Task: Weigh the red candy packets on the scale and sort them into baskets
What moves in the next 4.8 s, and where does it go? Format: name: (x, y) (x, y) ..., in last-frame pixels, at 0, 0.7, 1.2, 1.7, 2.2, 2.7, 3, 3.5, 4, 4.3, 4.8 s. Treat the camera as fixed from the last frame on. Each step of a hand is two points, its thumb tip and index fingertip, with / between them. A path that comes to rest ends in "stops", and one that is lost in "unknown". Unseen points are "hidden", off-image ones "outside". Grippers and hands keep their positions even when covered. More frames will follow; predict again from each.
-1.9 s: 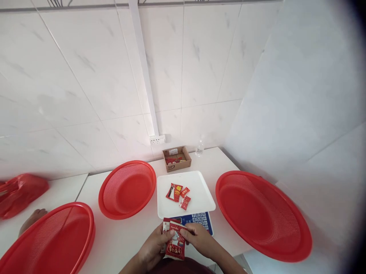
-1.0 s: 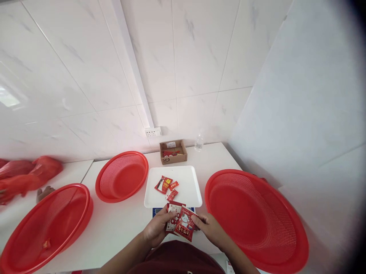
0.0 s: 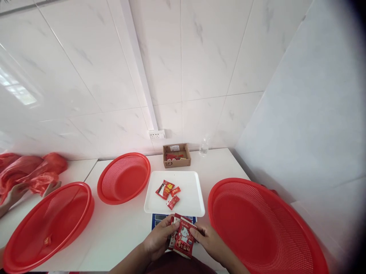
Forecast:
red packet with white cartoon figure: (185, 237) (177, 242) (153, 241) (134, 242) (131, 232) stops
white packet with red lettering and edges: (173, 231) (165, 233) (142, 231) (127, 232) (123, 225) stops
left hand: (181, 221)/(184, 221) (177, 231)/(181, 225) (149, 224)/(155, 214) (135, 238)/(143, 224) (131, 226)/(137, 216) (131, 222)/(136, 215) (131, 222)/(135, 214) (131, 223)/(136, 218) stops
right hand: (189, 228)/(187, 237) (181, 227)/(189, 239) (158, 228)/(166, 240) (140, 227)/(148, 242) (152, 218)/(154, 220) (168, 207)/(167, 199) (169, 200)/(169, 194) (171, 199)/(174, 191) (171, 206)/(170, 199) (172, 206)/(171, 201) (173, 200)/(173, 193)

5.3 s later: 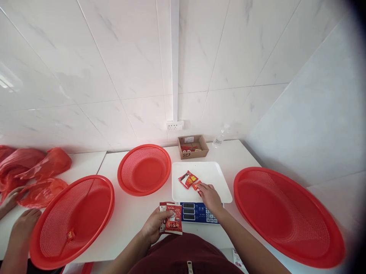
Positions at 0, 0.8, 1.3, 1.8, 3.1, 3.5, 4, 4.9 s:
small dark red candy packet: (200, 191) hidden hidden hidden (203, 175) stops
small orange-red candy packet: (196, 185) (204, 186) (207, 180) (202, 182) (202, 184) (202, 184) stops
right hand: (202, 190)/(195, 185) (187, 194)/(184, 186) (194, 189)/(192, 184) (203, 185)/(204, 178) (206, 181)/(202, 175) (204, 183)/(199, 181) (202, 183)/(196, 181) (198, 186)/(196, 177)

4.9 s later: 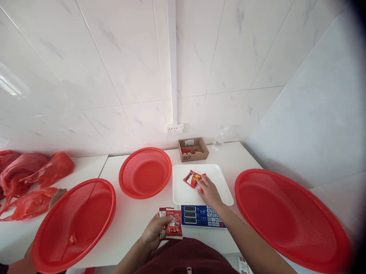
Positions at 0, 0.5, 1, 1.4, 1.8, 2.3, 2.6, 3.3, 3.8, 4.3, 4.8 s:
red packet with white cartoon figure: (174, 224) (174, 223) (174, 224) (175, 225) (180, 232) (176, 234) (171, 240) (170, 230) (196, 209) (196, 210) (195, 217)
white packet with red lettering and edges: (163, 221) (163, 220) (163, 221) (164, 220) (171, 221) (157, 233) (156, 239) (152, 237) (153, 230) (153, 231) (152, 234)
left hand: (175, 217)/(176, 215) (175, 216)/(176, 214) (175, 216)/(176, 213) (177, 218)/(177, 214) (184, 228)/(182, 221) (163, 227)/(165, 220) (164, 232)/(168, 230) (160, 232)/(165, 229) (161, 226)/(162, 221) (161, 228)/(163, 221) (161, 229)/(163, 224)
right hand: (199, 189)/(197, 180) (195, 193)/(193, 183) (202, 193)/(201, 185) (189, 207)/(187, 207) (178, 232)/(171, 230) (173, 230)/(169, 234) (169, 236)/(164, 237) (175, 221)/(171, 231) (201, 204)/(195, 207) (200, 204)/(198, 213) (200, 209)/(202, 224)

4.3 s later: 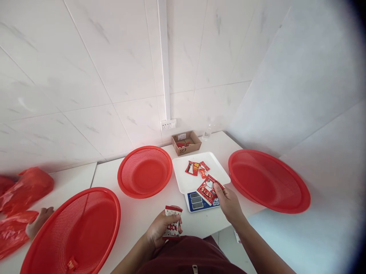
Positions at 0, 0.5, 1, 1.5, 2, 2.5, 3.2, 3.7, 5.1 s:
red packet with white cartoon figure: (209, 190) (213, 194) (214, 197) (200, 207) (197, 208) (193, 213) (205, 199) (208, 209) (208, 230)
white packet with red lettering and edges: (173, 221) (173, 225) (174, 223) (184, 205) (181, 204) (180, 209) (186, 206) (185, 206) (190, 211)
left hand: (181, 215)/(179, 211) (181, 216)/(179, 213) (184, 214)/(182, 212) (197, 200)/(195, 196) (196, 205)/(192, 196) (196, 208)/(191, 204) (188, 204)/(187, 193) (187, 199)/(187, 193) (188, 201)/(186, 208)
right hand: (214, 182)/(211, 192) (217, 185)/(218, 199) (217, 187)/(217, 200) (202, 198)/(198, 204) (197, 206)/(191, 209) (192, 209)/(187, 212) (205, 195)/(201, 190) (211, 208)/(208, 201) (190, 207)/(186, 215)

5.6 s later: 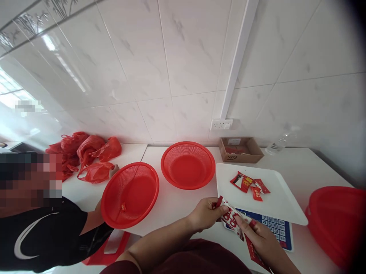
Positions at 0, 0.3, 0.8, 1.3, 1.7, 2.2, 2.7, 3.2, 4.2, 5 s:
red packet with white cartoon figure: (257, 250) (271, 244) (301, 241) (305, 245) (316, 252) (294, 256) (282, 251) (288, 249) (278, 246) (282, 252)
white packet with red lettering and edges: (232, 218) (241, 216) (269, 215) (273, 222) (274, 222) (263, 220) (255, 222) (259, 220) (260, 215) (258, 210)
left hand: (231, 206)/(227, 213) (248, 209)/(241, 215) (274, 206)/(266, 210) (278, 212)/(267, 222) (290, 226)/(274, 225) (278, 228)/(270, 231) (263, 216)/(259, 223) (266, 213)/(265, 219) (269, 219)/(260, 224) (264, 214)/(255, 222)
right hand: (233, 216)/(237, 234) (246, 210)/(245, 226) (271, 209)/(267, 220) (275, 214)/(284, 228) (281, 219)/(273, 231) (267, 213)/(261, 227) (261, 215)/(272, 231) (263, 208)/(259, 218) (259, 207)/(251, 217) (259, 212)/(252, 222)

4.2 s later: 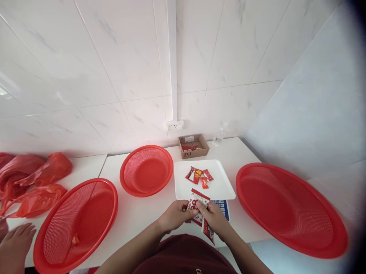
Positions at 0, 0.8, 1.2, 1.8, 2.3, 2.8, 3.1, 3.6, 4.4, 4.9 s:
red packet with white cartoon figure: (208, 231) (209, 235) (211, 237) (209, 239) (209, 233) stops
white packet with red lettering and edges: (197, 207) (195, 203) (195, 204) (194, 209) (193, 209) (191, 212) (192, 215) (193, 218) (194, 218) (191, 216)
left hand: (200, 211)/(198, 215) (196, 207)/(195, 214) (196, 207)/(197, 214) (196, 205)/(197, 208) (195, 205)/(196, 210) (193, 202)/(197, 203) (196, 206)/(199, 209) (197, 210)/(197, 212) (197, 210)/(196, 209) (196, 208)/(190, 209)
right hand: (196, 200)/(194, 210) (194, 206)/(193, 215) (196, 205)/(191, 207) (193, 209)/(188, 209) (193, 204)/(191, 211) (192, 206)/(192, 214) (194, 203)/(196, 214) (194, 206)/(197, 216) (195, 207)/(203, 216) (194, 205)/(199, 214)

